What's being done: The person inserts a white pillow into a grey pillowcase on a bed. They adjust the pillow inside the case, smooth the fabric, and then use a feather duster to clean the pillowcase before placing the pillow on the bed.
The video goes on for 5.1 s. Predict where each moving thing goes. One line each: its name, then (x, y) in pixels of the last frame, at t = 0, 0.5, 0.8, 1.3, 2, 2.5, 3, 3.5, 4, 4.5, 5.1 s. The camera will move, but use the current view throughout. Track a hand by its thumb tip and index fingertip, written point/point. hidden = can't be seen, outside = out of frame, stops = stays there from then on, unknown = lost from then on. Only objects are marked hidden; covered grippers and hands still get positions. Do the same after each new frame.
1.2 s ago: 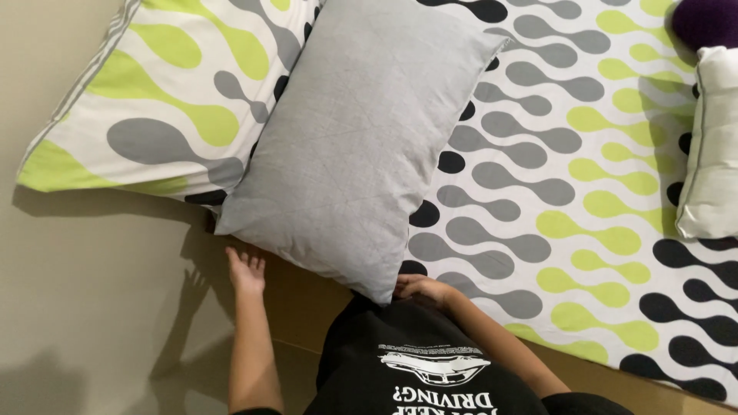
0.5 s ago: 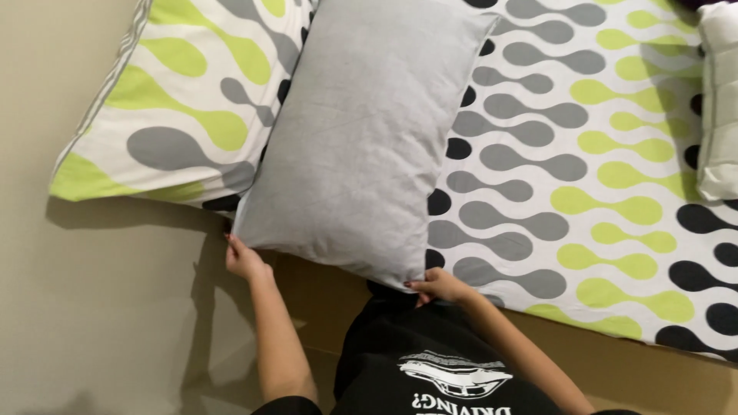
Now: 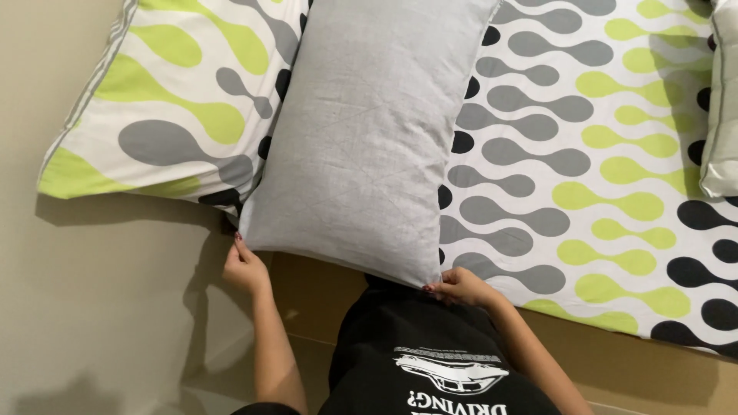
left hand: (234, 236)/(237, 237) (214, 251)/(223, 261) (255, 237)/(249, 234) (244, 233)/(244, 234) (241, 231)/(232, 234) (244, 235)/(224, 228) (240, 229)/(229, 227) (240, 226)/(222, 218) (289, 221)/(258, 209) (313, 293)/(293, 296) (518, 300)/(505, 289)
right hand: (429, 286)/(435, 295) (431, 282)/(444, 290) (424, 279)/(433, 278) (426, 285)/(429, 281) (425, 282)/(429, 283) (421, 284)/(425, 287) (429, 289)/(441, 291) (458, 272)/(465, 273) (384, 258)/(414, 214) (434, 303)/(433, 270) (537, 332)/(534, 307)

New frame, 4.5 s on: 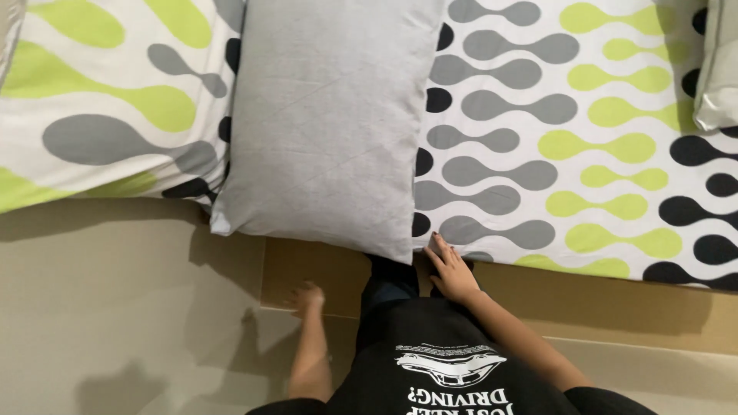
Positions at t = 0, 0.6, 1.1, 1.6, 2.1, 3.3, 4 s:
left hand: (310, 277)/(291, 282) (516, 265)/(502, 255) (650, 333)/(647, 310) outside outside outside outside
right hand: (431, 276)/(427, 243) (538, 293)/(533, 269) (690, 326)/(689, 306) outside outside outside outside

